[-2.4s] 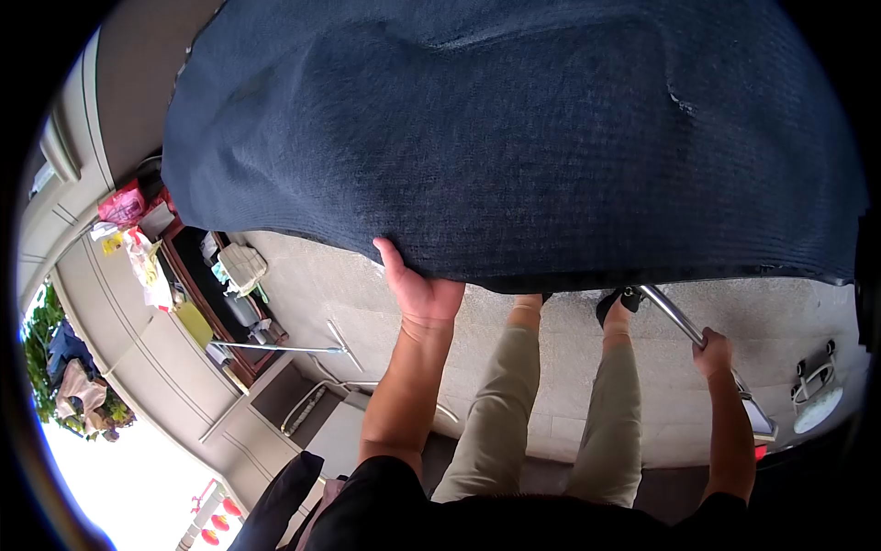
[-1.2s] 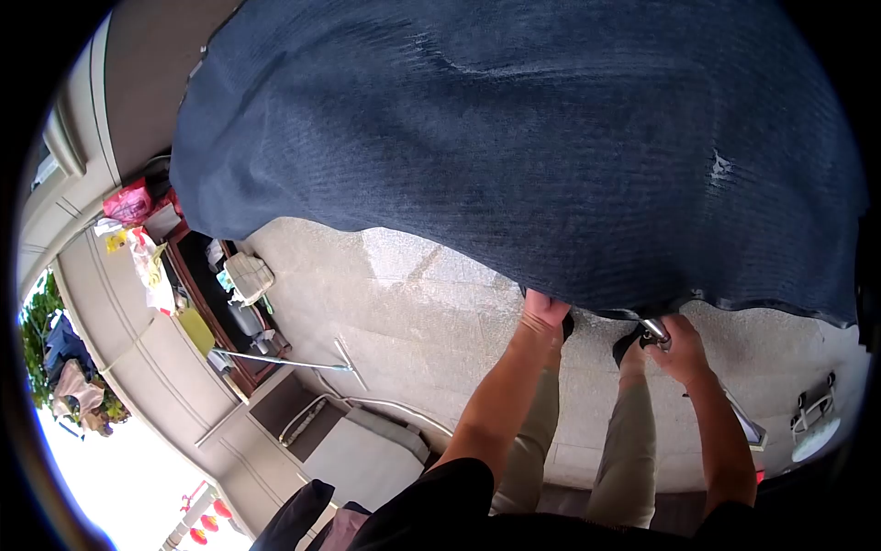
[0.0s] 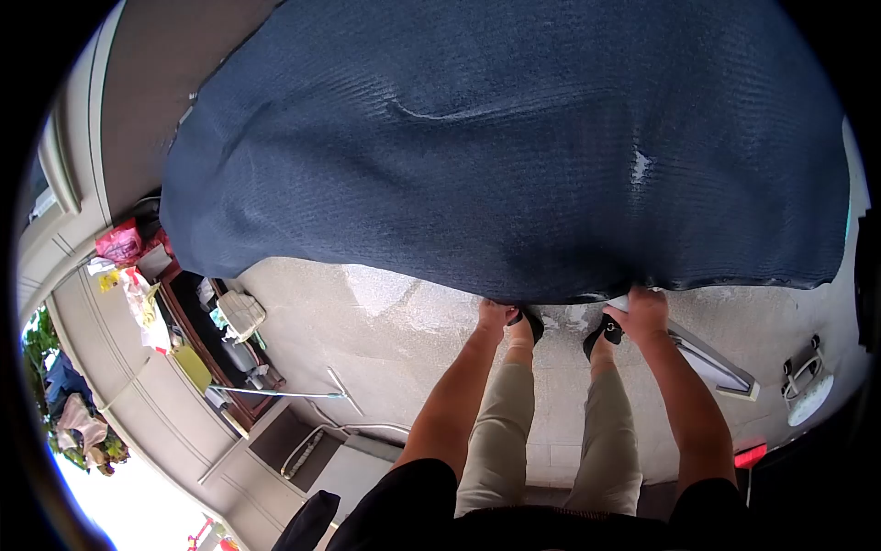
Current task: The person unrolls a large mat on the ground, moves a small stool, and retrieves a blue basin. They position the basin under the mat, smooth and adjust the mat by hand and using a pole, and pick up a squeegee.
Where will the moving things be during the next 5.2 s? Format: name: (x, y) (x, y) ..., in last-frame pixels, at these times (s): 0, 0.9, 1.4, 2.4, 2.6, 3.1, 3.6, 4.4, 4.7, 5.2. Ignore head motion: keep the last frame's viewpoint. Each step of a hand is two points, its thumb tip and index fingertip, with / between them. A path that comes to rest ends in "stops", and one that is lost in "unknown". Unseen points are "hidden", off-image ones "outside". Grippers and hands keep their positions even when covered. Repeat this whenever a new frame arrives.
large dark blue ribbed mat: (502, 152) (362, 120) (362, 120) (362, 120) (318, 134) (310, 145) (300, 169) (265, 176) (265, 173) (275, 169)
flat mop with white grip and metal pole: (681, 344) (693, 356) (693, 356) (693, 356) (693, 356) (693, 356) (548, 299) (214, 183) (212, 182) (220, 179)
left hand: (505, 282)/(506, 280) (254, 315)/(251, 308) (246, 246)/(246, 235) (253, 175)/(246, 163) (258, 168)/(246, 154) (217, 88)/(213, 82) (194, 129)/(190, 132) (198, 131)/(194, 134) (197, 126)/(196, 133) (203, 125)/(204, 132)
right hand: (607, 312)/(633, 298) (560, 404)/(580, 396) (355, 154)/(374, 142) (240, 55)/(250, 17) (245, 47)/(252, 24) (223, 72)/(217, 66) (229, 101)/(250, 88) (286, 112)/(295, 115) stops

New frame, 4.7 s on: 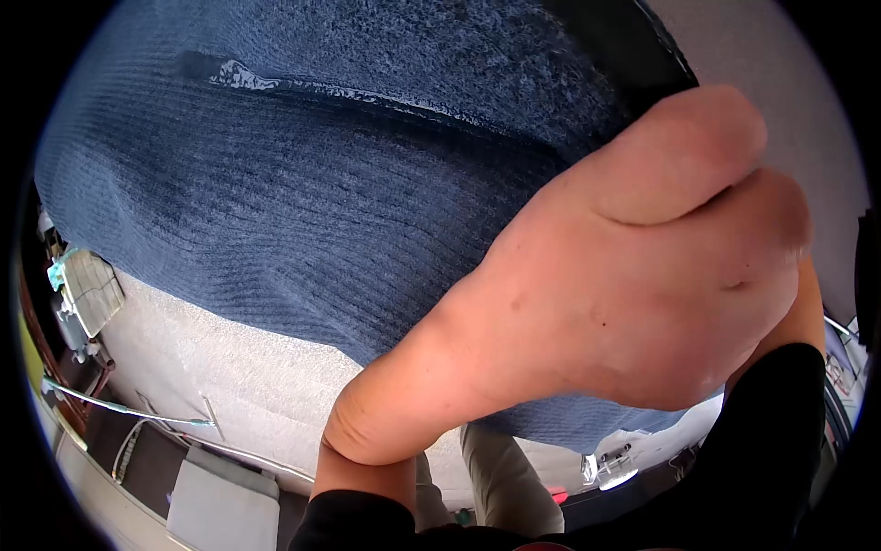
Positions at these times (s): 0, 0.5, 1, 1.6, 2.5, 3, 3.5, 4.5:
large dark blue ribbed mat: (324, 179) (354, 191) (331, 176) (326, 203) (376, 221) (358, 206) (473, 257) (525, 297)
flat mop with white grip and metal pole: (589, 470) (572, 451) (582, 458) (615, 470) (620, 438) (665, 112) (536, 471) (536, 471)
left hand: (706, 271)/(684, 268) (680, 240)/(645, 238) (668, 273)/(653, 266) (696, 296)/(705, 322) (637, 290)/(649, 308) (745, 321)/(769, 363) (773, 123)/(801, 145) unknown
right hand: (495, 147)/(491, 159) (484, 143)/(483, 155) (491, 140)/(492, 154) (515, 128)/(515, 148) (540, 137)/(534, 162) (665, 19)/(638, 44) (656, 25)/(651, 47) (783, 354)/(784, 345)

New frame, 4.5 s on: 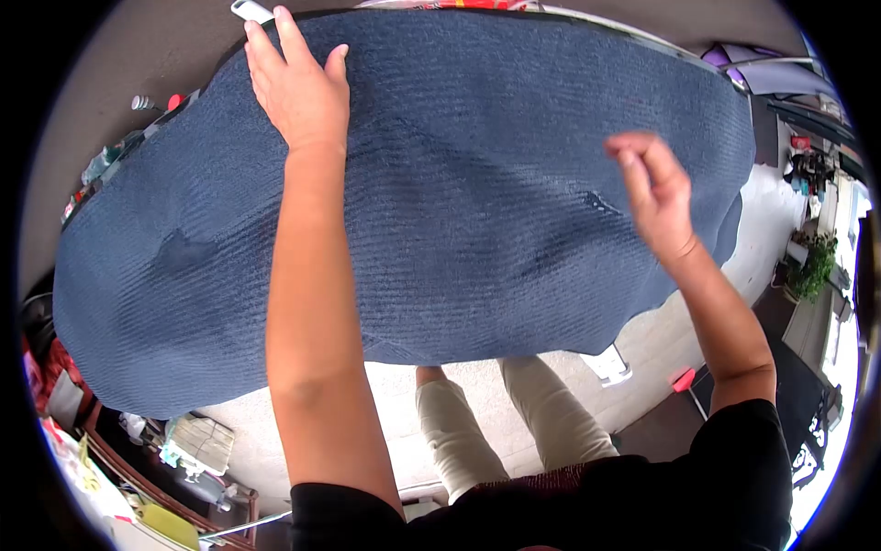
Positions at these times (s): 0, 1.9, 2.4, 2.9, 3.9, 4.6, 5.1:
large dark blue ribbed mat: (420, 200) (420, 200) (420, 200) (420, 200) (591, 257) (589, 249) (602, 256)
left hand: (343, 43)/(282, 9) (478, 153)/(410, 167) (498, 162)/(432, 178) (510, 193)/(462, 184) (578, 374)/(583, 362) (562, 357)/(563, 353) (571, 342)/(570, 342)
right hand: (623, 153)/(617, 145) (546, 109)/(552, 75) (604, 379)/(627, 370) (607, 373)/(593, 378) (647, 340)/(626, 323) (646, 333)/(633, 323) (671, 345)/(669, 341)

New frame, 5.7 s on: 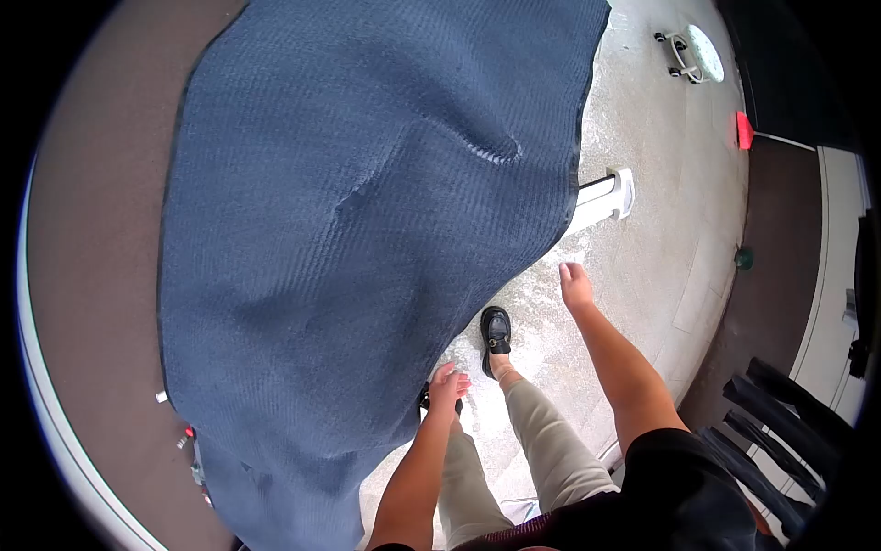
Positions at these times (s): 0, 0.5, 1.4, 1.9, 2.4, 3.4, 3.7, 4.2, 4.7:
floor squeegee with light blue grip: (502, 537) (502, 537) (502, 537) (502, 537) (502, 537) (502, 537) (502, 537) outside outside
left hand: (453, 373)/(452, 368) outside outside outside outside outside outside outside outside
right hand: (561, 269)/(564, 269) (617, 382)/(621, 378) (517, 535)/(521, 522) outside outside outside outside outside outside

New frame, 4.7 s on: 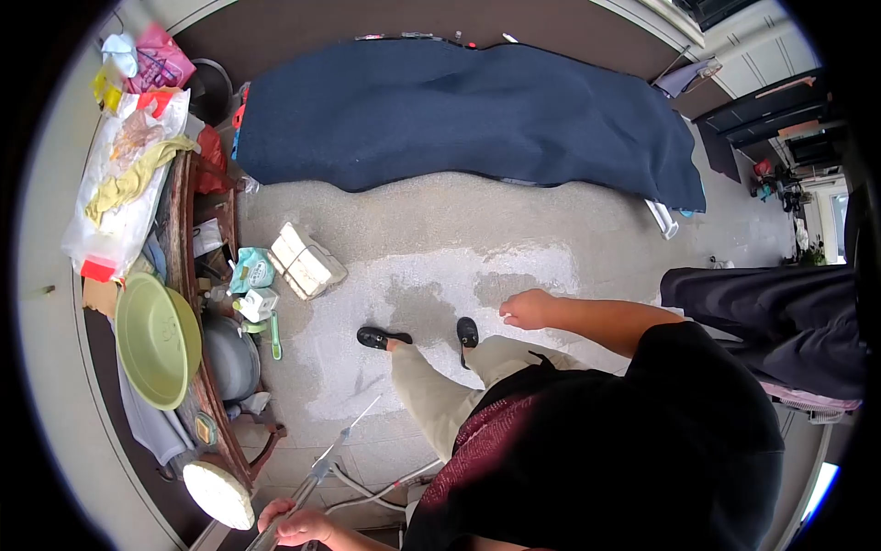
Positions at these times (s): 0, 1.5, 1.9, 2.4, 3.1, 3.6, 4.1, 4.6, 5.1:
large dark blue ribbed mat: (475, 114) (475, 114) (475, 114) (488, 130) (507, 119) (500, 104) (483, 101) (467, 126) (451, 138)
floor squeegee with light blue grip: (317, 475) (499, 220) (495, 301) (486, 294) (525, 259) (538, 176) (515, 175) (506, 190) (514, 205)
left hand: (280, 530)/(273, 512) (453, 145)/(450, 157) (452, 175)/(449, 181) (472, 175)/(476, 175) (490, 152)/(493, 151) (496, 136)/(498, 137) (492, 147)/(495, 149) (475, 169)/(477, 182) (470, 166)/(474, 185)
right hand: (507, 321)/(505, 315) (535, 249)/(544, 258) (520, 338)/(526, 345) (504, 323)/(510, 330) (546, 279)/(555, 287) (554, 185)/(559, 198) (509, 177)/(511, 183) (496, 199)/(500, 207) (499, 216)/(504, 220)

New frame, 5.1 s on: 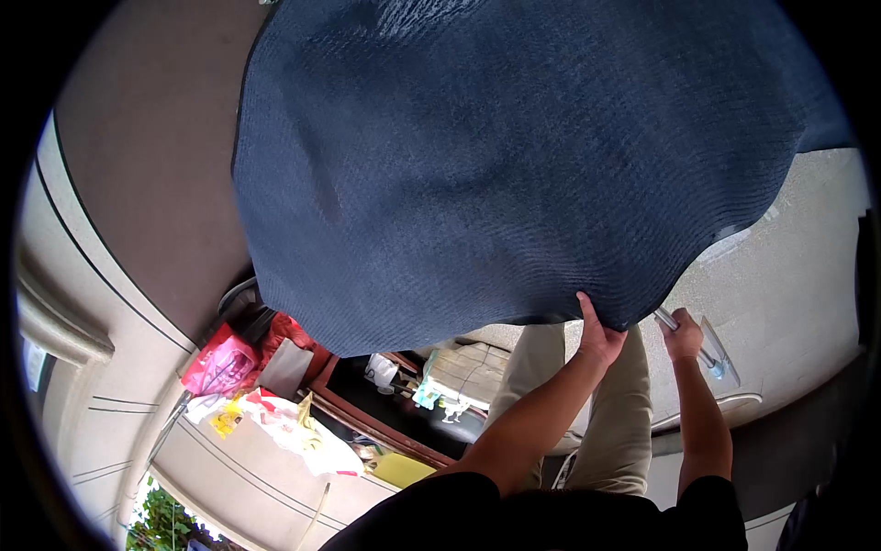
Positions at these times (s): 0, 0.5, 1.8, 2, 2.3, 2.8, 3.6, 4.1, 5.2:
large dark blue ribbed mat: (509, 152) (494, 158) (507, 140) (543, 92) stops
floor squeegee with light blue grip: (681, 335) (692, 318) (723, 322) (710, 322) (710, 322) (710, 322) (710, 322) (710, 322) (692, 293)
left hand: (577, 294)/(605, 288) (582, 287)/(615, 275) (587, 277)/(613, 294) (579, 290)/(578, 301) (479, 177)/(418, 149) (505, 146)/(432, 105) (385, 76)/(355, 74) (379, 78)/(354, 78) (441, 108)/(397, 82)
right hand: (664, 319)/(674, 323) (645, 288)/(654, 280) (684, 293)/(696, 286) (690, 309)/(706, 284) (727, 237)/(721, 252) (733, 193)/(768, 165) outside outside (680, 303)/(698, 284)

